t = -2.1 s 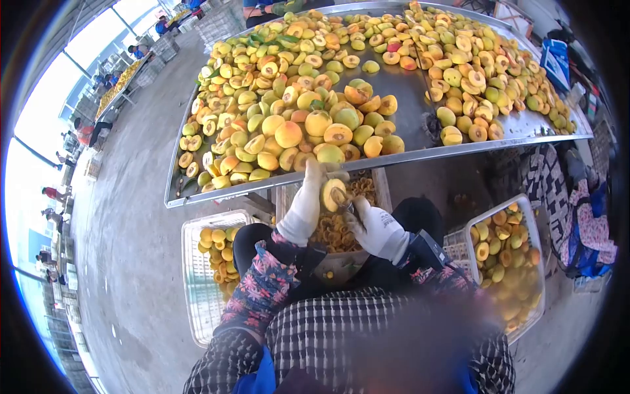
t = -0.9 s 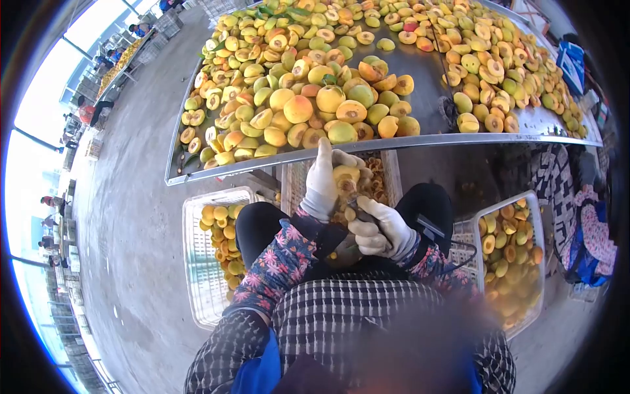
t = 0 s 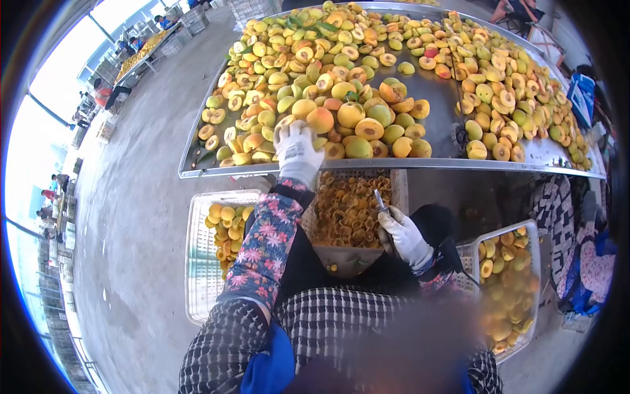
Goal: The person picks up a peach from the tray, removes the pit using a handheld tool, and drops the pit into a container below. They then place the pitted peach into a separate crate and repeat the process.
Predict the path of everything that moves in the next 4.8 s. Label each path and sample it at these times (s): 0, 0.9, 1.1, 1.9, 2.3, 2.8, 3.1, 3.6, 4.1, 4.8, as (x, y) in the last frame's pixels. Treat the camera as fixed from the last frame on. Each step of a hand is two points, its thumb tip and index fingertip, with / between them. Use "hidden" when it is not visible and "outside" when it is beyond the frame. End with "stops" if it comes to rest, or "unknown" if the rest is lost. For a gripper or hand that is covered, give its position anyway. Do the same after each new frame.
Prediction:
metal pitting tool: (381, 203) (377, 207) (381, 206) (407, 188) (411, 189) (344, 178) (347, 180) (353, 186) (350, 194) (356, 201)
yellow-orange peach half: hidden hidden hidden hidden hidden (317, 159) (337, 162) (341, 173) (340, 180) (352, 184)
left hand: (321, 147)/(311, 137) (338, 141)/(333, 129) (336, 143)/(328, 127) (318, 148)/(316, 135) (320, 149)/(318, 140) (291, 139)/(312, 133) (310, 147)/(335, 144) (312, 158)/(343, 158) (310, 158)/(345, 166) (336, 149)/(362, 176)
right hand: (381, 216)/(380, 221) (378, 215)/(376, 225) (382, 214)/(379, 220) (404, 198)/(396, 203) (411, 200)/(401, 204) (346, 205)/(348, 189) (344, 193)/(352, 176) (354, 209)/(352, 196) (350, 208)/(347, 199) (354, 214)/(350, 204)

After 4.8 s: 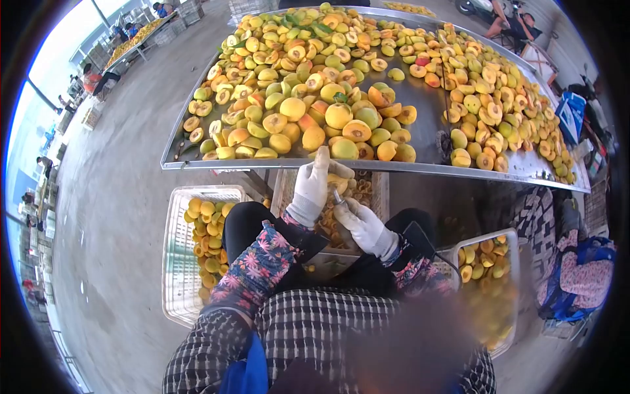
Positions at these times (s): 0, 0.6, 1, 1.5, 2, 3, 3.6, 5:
metal pitting tool: (339, 200) (351, 197) (355, 202) (371, 194) (326, 193) (348, 189) (332, 198) (351, 193)
red-blushed peach half: (313, 138) (313, 138) (313, 138) (322, 130) (306, 112) (308, 174) (322, 184) (328, 186)
left hand: (323, 147)/(347, 176) (329, 155)/(336, 172) (265, 151)/(252, 137) (310, 122)/(317, 115) (291, 111)/(289, 101) (292, 154)/(314, 151) (291, 166)/(320, 164) (308, 170)/(332, 162)
right hand: (337, 213)/(333, 204) (359, 205)/(349, 216) (357, 218)/(362, 205) (358, 211)/(360, 204) (303, 217)/(310, 198) (345, 211)/(346, 197) (335, 215)/(342, 202) (350, 212)/(357, 201)

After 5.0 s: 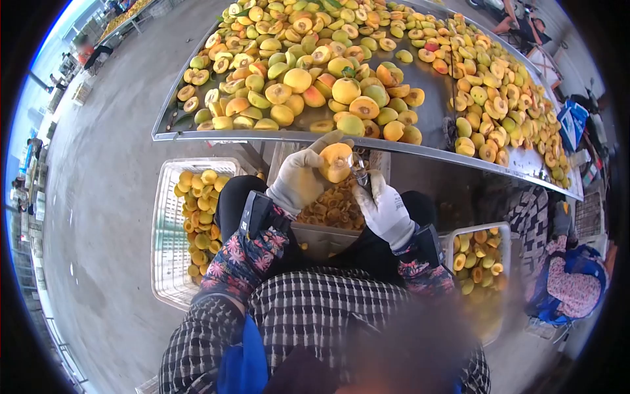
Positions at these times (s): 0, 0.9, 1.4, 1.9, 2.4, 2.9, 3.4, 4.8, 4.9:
metal pitting tool: (359, 171) (351, 182) (351, 186) (351, 189) (361, 186) (370, 178) (365, 180) (350, 178) (349, 181)
red-blushed peach half: (336, 163) (342, 166) (350, 168) (353, 172) (343, 158) hidden hidden hidden hidden
yellow peach half: (322, 126) (322, 126) (322, 126) (322, 126) (322, 126) (322, 126) (322, 113) (340, 165) (338, 170)
left hand: (316, 145)/(342, 138) (326, 134)/(342, 147) (337, 140)/(350, 150) (351, 144)/(359, 159) (332, 126)/(346, 138) (287, 111)/(280, 107) (328, 111)/(322, 103) (327, 122)/(351, 150) (330, 123)/(353, 149)
right hand: (358, 192)/(365, 180) (351, 198)/(358, 184) (349, 199)/(355, 192) (352, 200)/(350, 195) (371, 188)/(360, 204) (369, 191)/(367, 194) (364, 197)/(357, 196) (350, 190)/(357, 178) (352, 194)/(358, 182)

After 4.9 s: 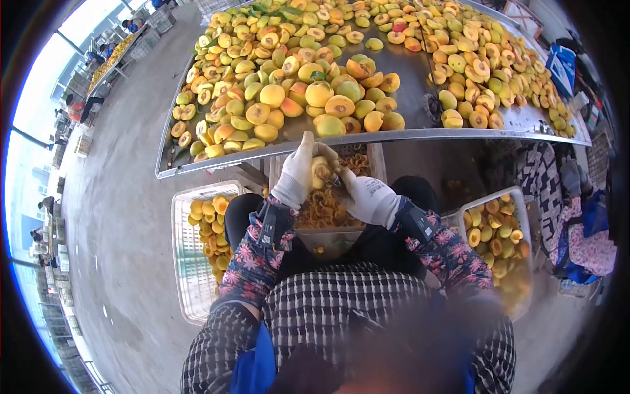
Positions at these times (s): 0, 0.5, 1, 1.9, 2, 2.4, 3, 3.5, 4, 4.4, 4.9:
metal pitting tool: (334, 180) (333, 182) (331, 181) (329, 180) (328, 179) (333, 185) (358, 186) (346, 162) (328, 166) (329, 170) (344, 147)
green-skinned peach half: (330, 126) (330, 126) (330, 126) (330, 126) (330, 126) (330, 126) (329, 125) (304, 135) (315, 152) (318, 156) (329, 160)
left hand: (301, 131)/(330, 150) (297, 133)/(327, 154) (302, 135)/(325, 156) (309, 130)/(323, 157) (309, 129)/(321, 156) (294, 125)/(311, 145) (330, 126)/(312, 116) (284, 113)/(309, 111) (284, 129)/(317, 132) (291, 130)/(319, 135) (317, 150)/(334, 127)
right hand: (338, 192)/(343, 180) (333, 193)/(337, 184) (333, 192)/(336, 184) (331, 188)/(329, 193) (331, 188)/(328, 200) (343, 184)/(336, 203) (361, 198)/(358, 178) (351, 184)/(351, 158) (330, 181)/(337, 164) (333, 182)/(338, 167) (338, 165)/(344, 146)

